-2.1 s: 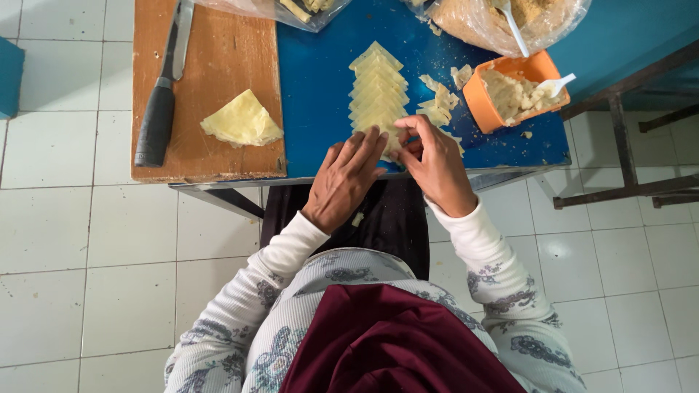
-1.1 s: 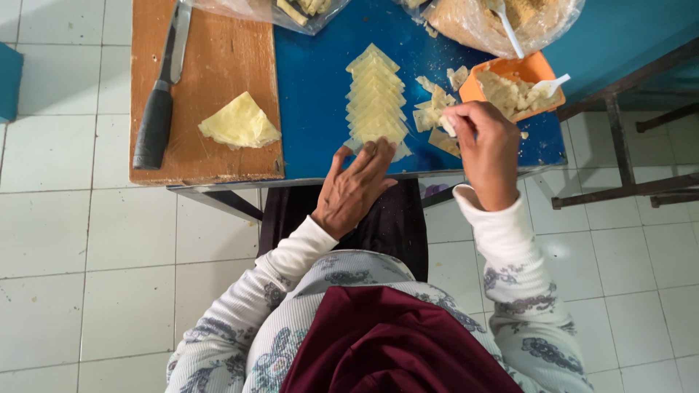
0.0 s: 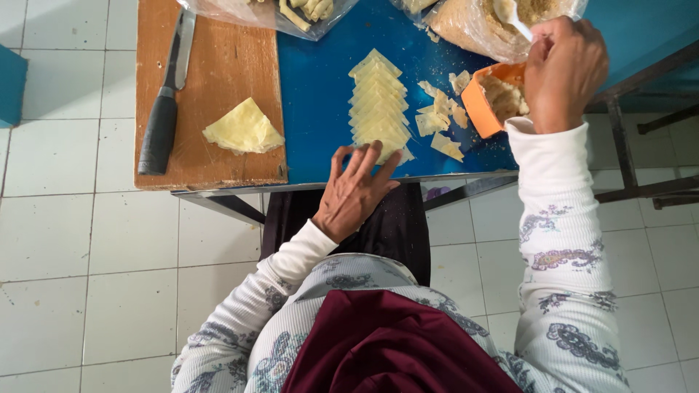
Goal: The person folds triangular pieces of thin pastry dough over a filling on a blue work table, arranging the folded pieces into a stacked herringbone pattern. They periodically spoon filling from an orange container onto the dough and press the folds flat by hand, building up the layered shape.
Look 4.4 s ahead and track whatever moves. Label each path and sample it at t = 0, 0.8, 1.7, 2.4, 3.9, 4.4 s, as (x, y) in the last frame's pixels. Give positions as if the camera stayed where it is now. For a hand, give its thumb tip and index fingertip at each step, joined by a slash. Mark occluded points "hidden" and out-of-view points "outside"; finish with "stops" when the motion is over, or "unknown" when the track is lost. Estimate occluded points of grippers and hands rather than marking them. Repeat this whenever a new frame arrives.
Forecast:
white plastic spoon: (518, 23) (527, 30) (404, 150) (530, 30) (512, 29) (512, 29)
left hand: (394, 182)/(395, 151) (363, 158)/(348, 151) (353, 151)/(344, 147) (361, 147)/(356, 150) (362, 148)/(358, 149) (367, 144)/(362, 144)
right hand: (541, 40)/(541, 40) (553, 52)/(548, 39) (435, 161)/(429, 151) (559, 56)/(548, 51) (407, 148)/(415, 148) (408, 144)/(406, 139)

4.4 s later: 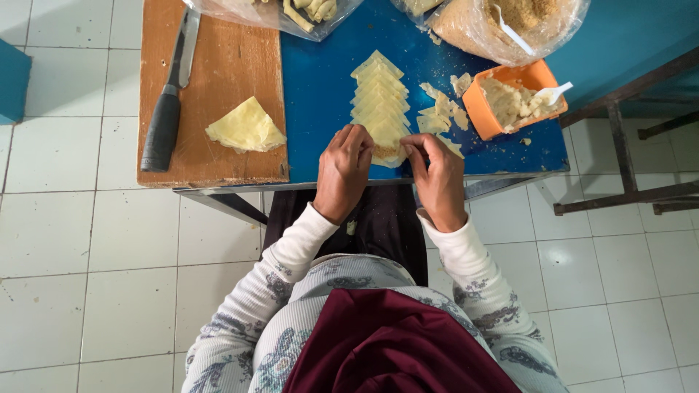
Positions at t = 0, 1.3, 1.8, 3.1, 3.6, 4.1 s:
thin yellow pastry wrapper: (387, 152) (387, 143) (384, 143) (380, 118) (388, 98) hidden
left hand: (368, 145)/(364, 145) (378, 135)/(377, 135) (383, 148)/(377, 141) (379, 157)/(378, 133) (393, 170)/(389, 137) (392, 171)/(391, 138)
right hand: (408, 145)/(407, 140) (399, 143)/(396, 137) (393, 144)/(394, 138) (408, 123)/(385, 100) (387, 94)/(387, 55) outside

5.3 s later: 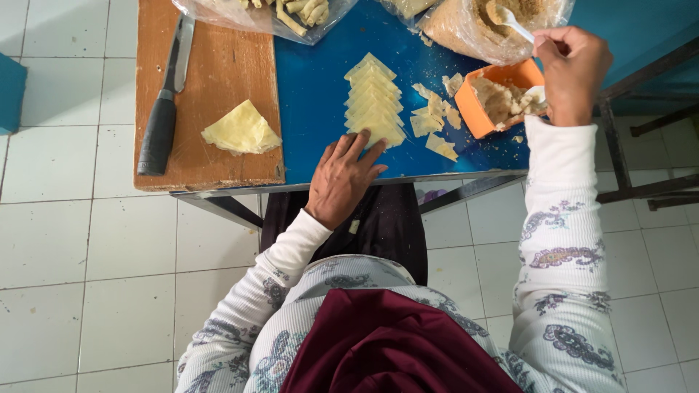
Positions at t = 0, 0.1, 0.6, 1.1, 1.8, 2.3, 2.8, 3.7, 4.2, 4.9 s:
white plastic spoon: (514, 24) (516, 24) (403, 132) (396, 136) (515, 24) (502, 35) stops
left hand: (383, 168)/(382, 140) (379, 162)/(379, 140) (357, 144)/(343, 137) (355, 137)/(349, 138) (364, 134)/(356, 132) (370, 150)/(364, 133) (372, 151)/(366, 131) (375, 156)/(369, 134) (364, 126)/(365, 126) (374, 132)/(369, 127)
right hand: (541, 41)/(537, 30) (540, 44)/(537, 32) (429, 137)/(426, 131) (424, 145)/(420, 139) (535, 47)/(528, 42) (410, 143)/(407, 131) (400, 145)/(404, 134) (393, 137)/(392, 133) (390, 127)/(387, 125) (381, 135)/(384, 129)

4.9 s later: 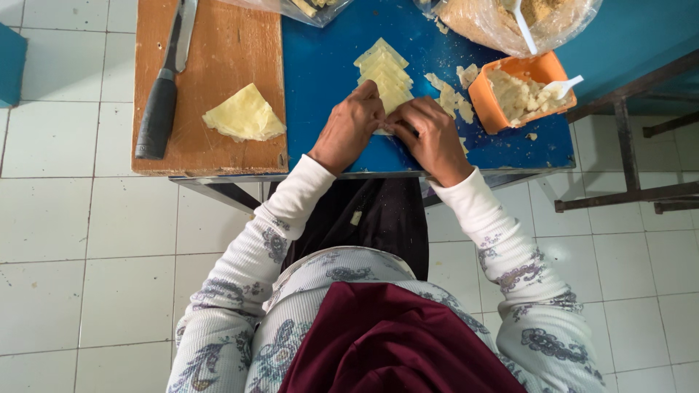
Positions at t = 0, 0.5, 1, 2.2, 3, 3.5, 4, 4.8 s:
white plastic spoon: (523, 25) (523, 25) (523, 25) (523, 25) (550, 5) (531, 23) (447, 88) (411, 125)
left hand: (381, 123)/(377, 116) (378, 115)/(375, 111) (379, 119)/(375, 105) (388, 152)/(387, 120) (385, 155)/(388, 125) (382, 153)/(386, 127) (363, 130)/(351, 120) (369, 118)/(363, 117)
right hand: (389, 126)/(393, 120) (387, 127)/(392, 116) (396, 127)/(391, 108) outside (570, 29)/(566, 24) (554, 41)/(553, 26) (478, 109)/(471, 98) (440, 136)/(434, 129)

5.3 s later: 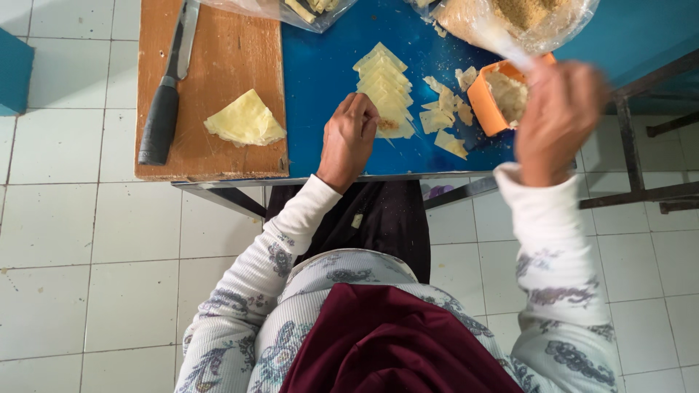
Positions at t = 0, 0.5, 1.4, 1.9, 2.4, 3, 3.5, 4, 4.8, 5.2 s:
white plastic spoon: (506, 47) (541, 18) stops
left hand: (372, 118)/(368, 117) (378, 132)/(372, 115) (384, 144)/(378, 115) (376, 115)/(376, 115) (378, 126)/(380, 116) (374, 129)/(381, 114) (375, 119)/(381, 113) (376, 115)/(377, 113) stops
right hand: (548, 77)/(535, 63) (428, 129)/(426, 117) (401, 133)/(400, 122) (399, 109)/(401, 109) (396, 128)/(393, 115) (395, 120)/(395, 113) (392, 118)/(395, 112) (389, 126)/(392, 112) (392, 119)/(396, 110) (395, 116)/(392, 106)

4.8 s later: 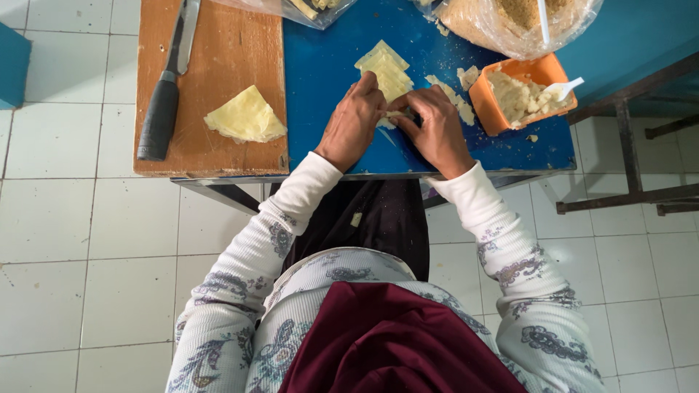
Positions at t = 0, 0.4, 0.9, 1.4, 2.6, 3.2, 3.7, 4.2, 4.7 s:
white plastic spoon: (543, 19) (543, 19) (543, 19) (543, 19) (544, 7) (553, 13) (539, 30) (516, 28) (405, 106)
thin yellow pastry wrapper: (392, 112) (389, 112) (384, 104) (382, 90) hidden hidden hidden hidden hidden
left hand: (380, 113)/(378, 109) (377, 111)/(379, 106) (373, 126)/(376, 107) (390, 144)/(387, 114) (394, 146)/(395, 118) (391, 145)/(393, 119) (391, 145)/(393, 119) (374, 126)/(377, 108) (360, 115)/(350, 108)
right hand: (392, 118)/(397, 109) (395, 115)/(393, 105) (403, 115)/(391, 95) (392, 97)/(381, 61) (554, 37)/(555, 29) (573, 36)/(570, 30) (563, 53)/(560, 41) (546, 53)/(544, 37) (435, 113)/(429, 106)

